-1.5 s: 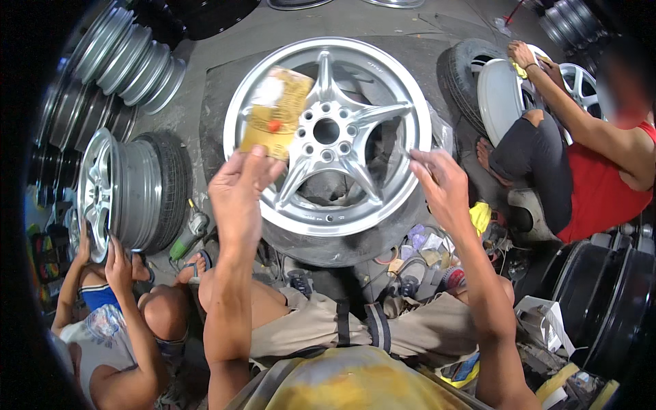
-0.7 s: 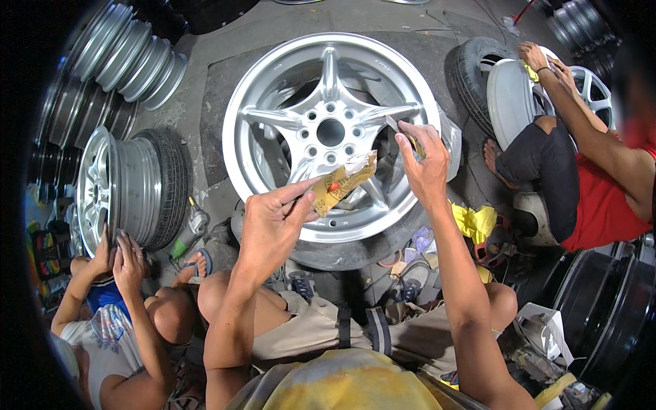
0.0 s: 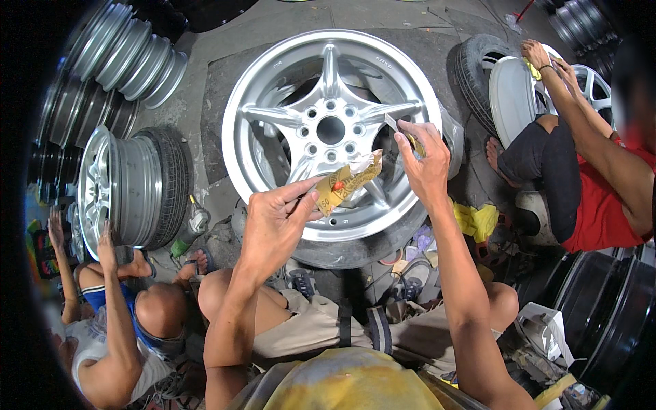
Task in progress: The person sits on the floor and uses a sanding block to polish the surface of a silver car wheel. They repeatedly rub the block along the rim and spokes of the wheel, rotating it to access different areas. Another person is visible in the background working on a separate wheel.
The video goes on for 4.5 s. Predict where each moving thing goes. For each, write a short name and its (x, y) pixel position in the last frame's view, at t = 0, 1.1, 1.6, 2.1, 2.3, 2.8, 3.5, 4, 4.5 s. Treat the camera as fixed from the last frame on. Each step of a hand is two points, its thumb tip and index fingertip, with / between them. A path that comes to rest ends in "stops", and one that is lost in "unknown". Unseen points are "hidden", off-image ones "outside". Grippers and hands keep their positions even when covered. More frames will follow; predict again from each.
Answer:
yellow sandpaper piece with putty: (346, 182) (353, 183) (354, 183) (357, 188) (368, 205) (413, 294) (366, 232) (326, 178) (342, 178)
small putty knife: (401, 132) (415, 126) (415, 128) (416, 128) (427, 131) (448, 137) (430, 239) (421, 239) (399, 240)
left hand: (317, 195)/(319, 181) (324, 194)/(325, 182) (325, 194)/(326, 182) (326, 198)/(334, 185) (337, 213)/(347, 202) (382, 293)/(402, 281) (371, 324)/(397, 313) (293, 201)/(302, 183) (309, 200)/(317, 191)
right hand: (403, 137)/(405, 125) (416, 131)/(419, 122) (415, 132)/(418, 123) (418, 131)/(420, 125) (430, 130)/(428, 125) (455, 130)/(450, 130) (427, 245)/(430, 232) (418, 246)/(419, 227) (404, 249)/(404, 230)

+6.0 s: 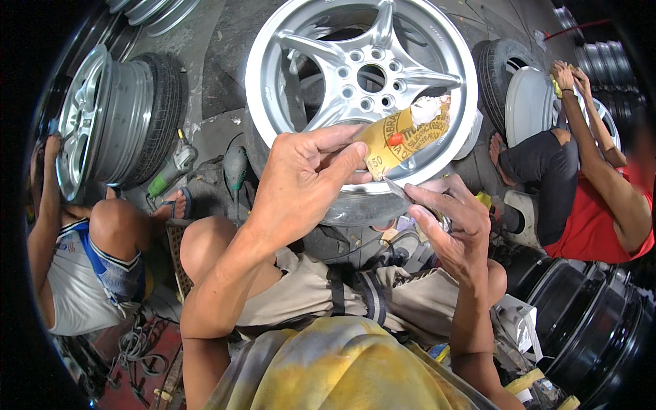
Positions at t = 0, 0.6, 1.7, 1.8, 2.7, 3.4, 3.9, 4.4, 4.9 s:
yellow sandpaper piece with putty: (404, 137) (403, 163) (410, 189) (410, 188) (412, 193) (411, 192) (407, 200) (403, 133) (400, 128)
small putty knife: (408, 198) (466, 161) (463, 155) (463, 154) (459, 162) (458, 162) (458, 163) (446, 177) (402, 190)
left hand: (365, 146)/(374, 133) (362, 169)/(374, 152) (371, 194)/(389, 177) (372, 197)/(386, 179) (371, 196)/(391, 180) (371, 196)/(392, 179) (377, 205)/(395, 188) (371, 152)/(377, 136) (358, 140)/(366, 126)
right hand: (413, 214)/(414, 188) (464, 167)/(470, 155) (461, 159)/(468, 150) (461, 160)/(467, 151) (459, 169)/(465, 158) (459, 170)/(465, 160) (460, 169)/(465, 159) (448, 189)/(452, 173) (411, 209)/(410, 186)

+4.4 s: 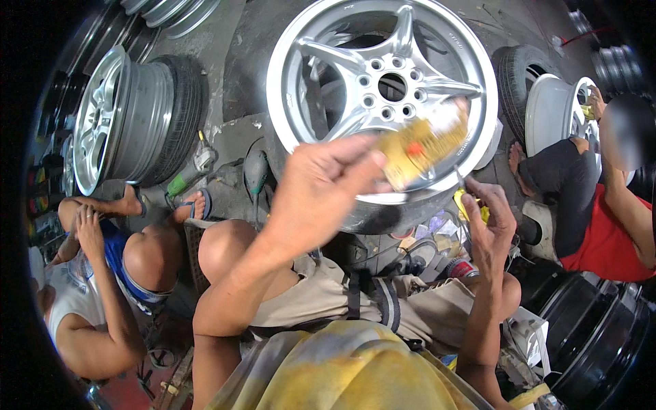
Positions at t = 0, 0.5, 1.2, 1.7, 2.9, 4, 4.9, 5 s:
yellow sandpaper piece with putty: (422, 145) (419, 140) (423, 143) (277, 39) (475, 277) (477, 272) stops
small putty knife: (464, 188) (420, 202) (420, 197) (369, 192) (337, 171) stops
left hand: (390, 163)/(397, 147) (378, 151)/(386, 137) (379, 156)/(390, 141) (244, 78)/(249, 59) (425, 289)/(465, 253) (424, 283)/(464, 248) stops
right hand: (466, 200)/(471, 184) (428, 221)/(428, 198) (427, 214)/(423, 194) (376, 203)/(373, 184) (339, 181)/(336, 165) stops

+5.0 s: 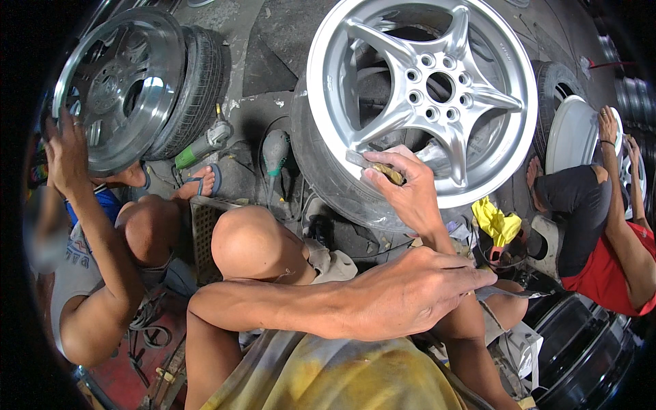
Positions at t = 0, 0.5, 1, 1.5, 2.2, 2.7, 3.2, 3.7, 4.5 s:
yellow sandpaper piece with putty: (509, 292) (496, 297) (481, 268) outside outside outside outside outside outside
small putty knife: (369, 164) (422, 176) (503, 207) (549, 224) (527, 201) (514, 195) (514, 191) (519, 196) (515, 197)
left hand: (457, 294)/(499, 266) (458, 285)/(484, 276) (453, 256)/(465, 245) outside (258, 8)/(264, 8) outside outside outside outside
right hand: (371, 176)/(371, 158) (428, 186)/(425, 177) (508, 211)/(502, 207) (542, 226)/(536, 220) (526, 202)/(512, 203) (517, 198)/(509, 198) (515, 192)/(511, 191) (521, 194)/(514, 192) (518, 202)/(510, 198)

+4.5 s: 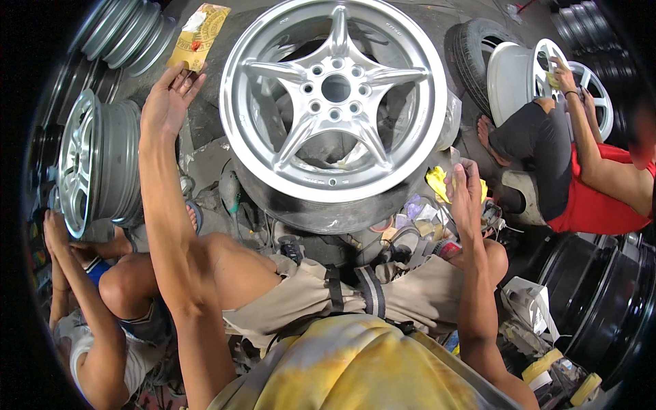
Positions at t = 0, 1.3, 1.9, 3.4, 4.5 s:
yellow sandpaper piece with putty: (199, 38) (218, 39) (228, 10) (282, 15) (313, 21)
small putty knife: (456, 161) (455, 160) (441, 81) (400, 68) (334, 60)
left hand: (178, 65)/(189, 61) (198, 63)/(207, 61) (202, 34)/(214, 32) (259, 28)/(272, 35) (284, 30)/(297, 34)
right hand: (460, 164)/(452, 163) (459, 168)/(449, 166) (448, 89)/(444, 80) (406, 73)/(400, 66) (348, 78)/(335, 59)

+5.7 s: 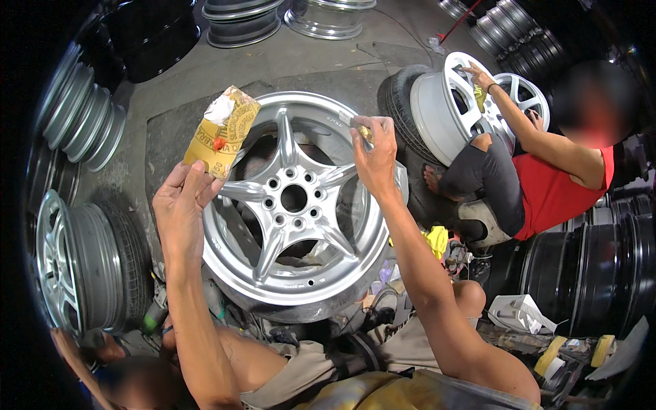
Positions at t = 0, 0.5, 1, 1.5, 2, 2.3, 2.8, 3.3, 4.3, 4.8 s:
yellow sandpaper piece with putty: (222, 133) (220, 135) (219, 135) (216, 135) (218, 135) (217, 136) (218, 136) (219, 136) (171, 137) (166, 171)
small putty knife: (359, 127) (353, 129) (353, 125) (352, 122) (352, 122) (348, 120) (342, 118) (342, 117) (449, 128) (424, 165)
left hand: (200, 160)/(204, 163) (199, 162)/(207, 162) (195, 162)/(206, 163) (194, 161)/(204, 162) (195, 161)/(208, 159) (196, 159)/(208, 160) (196, 159)/(207, 160) (196, 161)/(207, 157) (155, 171)/(161, 170) (145, 204)/(154, 198)
right hand: (355, 133)/(358, 122) (353, 131)/(355, 121) (349, 128)/(350, 117) (348, 126)/(351, 114) (350, 125)/(352, 115) (345, 123)/(346, 113) (341, 124)/(342, 113) (342, 122)/(344, 113) (451, 124)/(444, 124) (426, 171)/(416, 168)

